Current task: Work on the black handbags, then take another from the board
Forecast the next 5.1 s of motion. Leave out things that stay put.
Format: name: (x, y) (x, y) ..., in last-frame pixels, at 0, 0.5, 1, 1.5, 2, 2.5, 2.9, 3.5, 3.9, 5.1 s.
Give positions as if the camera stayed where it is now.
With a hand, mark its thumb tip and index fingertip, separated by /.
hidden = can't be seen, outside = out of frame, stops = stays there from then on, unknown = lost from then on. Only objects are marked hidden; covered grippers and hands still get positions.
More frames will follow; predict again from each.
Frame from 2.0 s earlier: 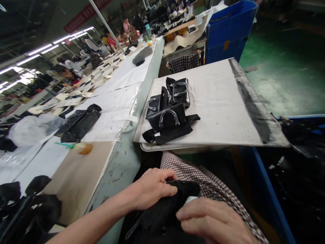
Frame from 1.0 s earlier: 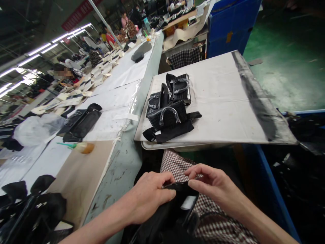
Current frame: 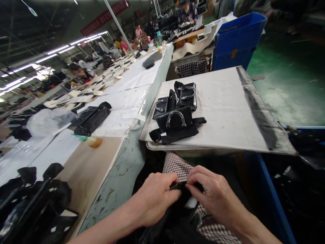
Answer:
black handbag: (173, 217) (171, 216) (171, 217) (166, 219) (167, 226) (162, 229) (154, 233) (158, 223) (159, 217) (154, 238)
left hand: (176, 192)/(178, 196) (174, 191)/(176, 195) (174, 188)/(171, 192) (168, 191)/(170, 194) (168, 194)/(167, 200) (166, 196)/(168, 200) (165, 212)/(162, 195) (156, 199)/(159, 197) (161, 200)/(160, 192) (158, 206)/(154, 203)
right hand: (191, 183)/(190, 190) (191, 185)/(189, 191) (190, 193)/(190, 198) (180, 184)/(181, 189) (181, 188)/(181, 194) (181, 195)/(180, 204) (178, 196)/(178, 206) (179, 189)/(182, 192) (179, 181)/(176, 184) (180, 197)/(180, 207)

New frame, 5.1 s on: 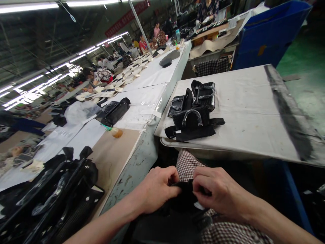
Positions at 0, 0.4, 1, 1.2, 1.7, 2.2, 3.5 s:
black handbag: (177, 217) (174, 219) (174, 223) (172, 224) (171, 229) (169, 228) (174, 216)
left hand: (179, 191)/(176, 189) (179, 193)/(175, 189) (178, 196)/(175, 193) (179, 205)/(175, 195) (182, 215)/(174, 194) (163, 203)/(159, 201) (168, 194)/(172, 189)
right hand: (201, 188)/(201, 196) (202, 197)/(201, 208) (192, 193)/(195, 198) (190, 193)/(192, 202) (189, 200)/(187, 211) (189, 199)/(188, 203) (192, 184)/(196, 191)

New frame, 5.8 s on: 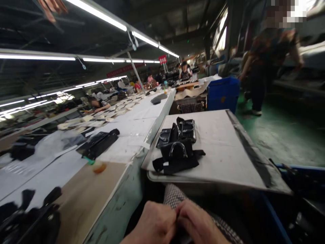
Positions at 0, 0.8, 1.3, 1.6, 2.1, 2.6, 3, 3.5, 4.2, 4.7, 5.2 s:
black handbag: (180, 237) outside outside outside outside outside outside outside (177, 234) (181, 236) (184, 238)
left hand: (177, 225)/(174, 230) (179, 224)/(169, 238) (179, 223)/(179, 226) (178, 228)/(182, 230) (180, 221)/(179, 222) (199, 220)/(199, 225) (196, 216)/(192, 223) (188, 215)/(191, 221) (172, 199)/(181, 196) (179, 196)/(176, 199) (185, 201)/(184, 204)
right hand: (179, 221)/(178, 231) (186, 230)/(178, 233) (185, 223)/(180, 235) (185, 226)/(177, 228) (197, 227)/(189, 219) (208, 226)/(201, 236) (205, 218)/(207, 239) (206, 221)/(196, 215) (181, 212)/(176, 197) (190, 216)/(182, 209) (194, 212)/(190, 195)

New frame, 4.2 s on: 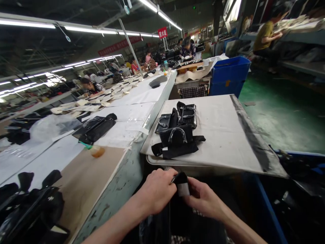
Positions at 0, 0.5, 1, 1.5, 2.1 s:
black handbag: (175, 217) (179, 217) (183, 220) (177, 225) (169, 228)
left hand: (171, 185)/(180, 181) (177, 181)/(175, 184) (184, 187)/(183, 189) (184, 201)/(189, 190) (176, 196)/(180, 201)
right hand: (180, 198)/(174, 182) (188, 199)/(180, 192) (193, 196)/(189, 180) (198, 193)/(191, 199) (191, 199)/(185, 196)

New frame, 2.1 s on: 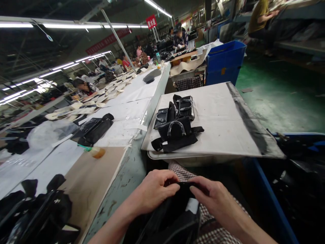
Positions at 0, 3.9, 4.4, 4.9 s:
black handbag: (176, 134) (180, 126) (183, 126) (167, 237)
left hand: (176, 186)/(181, 190) (184, 129)/(183, 124) (173, 126)/(176, 127) (166, 170)/(169, 168)

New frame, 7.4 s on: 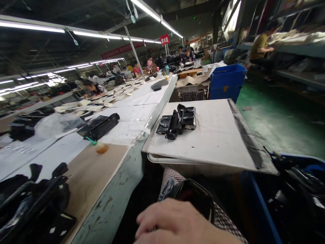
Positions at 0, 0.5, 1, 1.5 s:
black handbag: (185, 200) (177, 206) (170, 209) (154, 213)
right hand: outside (186, 181)/(188, 186) (176, 176)/(179, 183) (165, 172)/(169, 180)

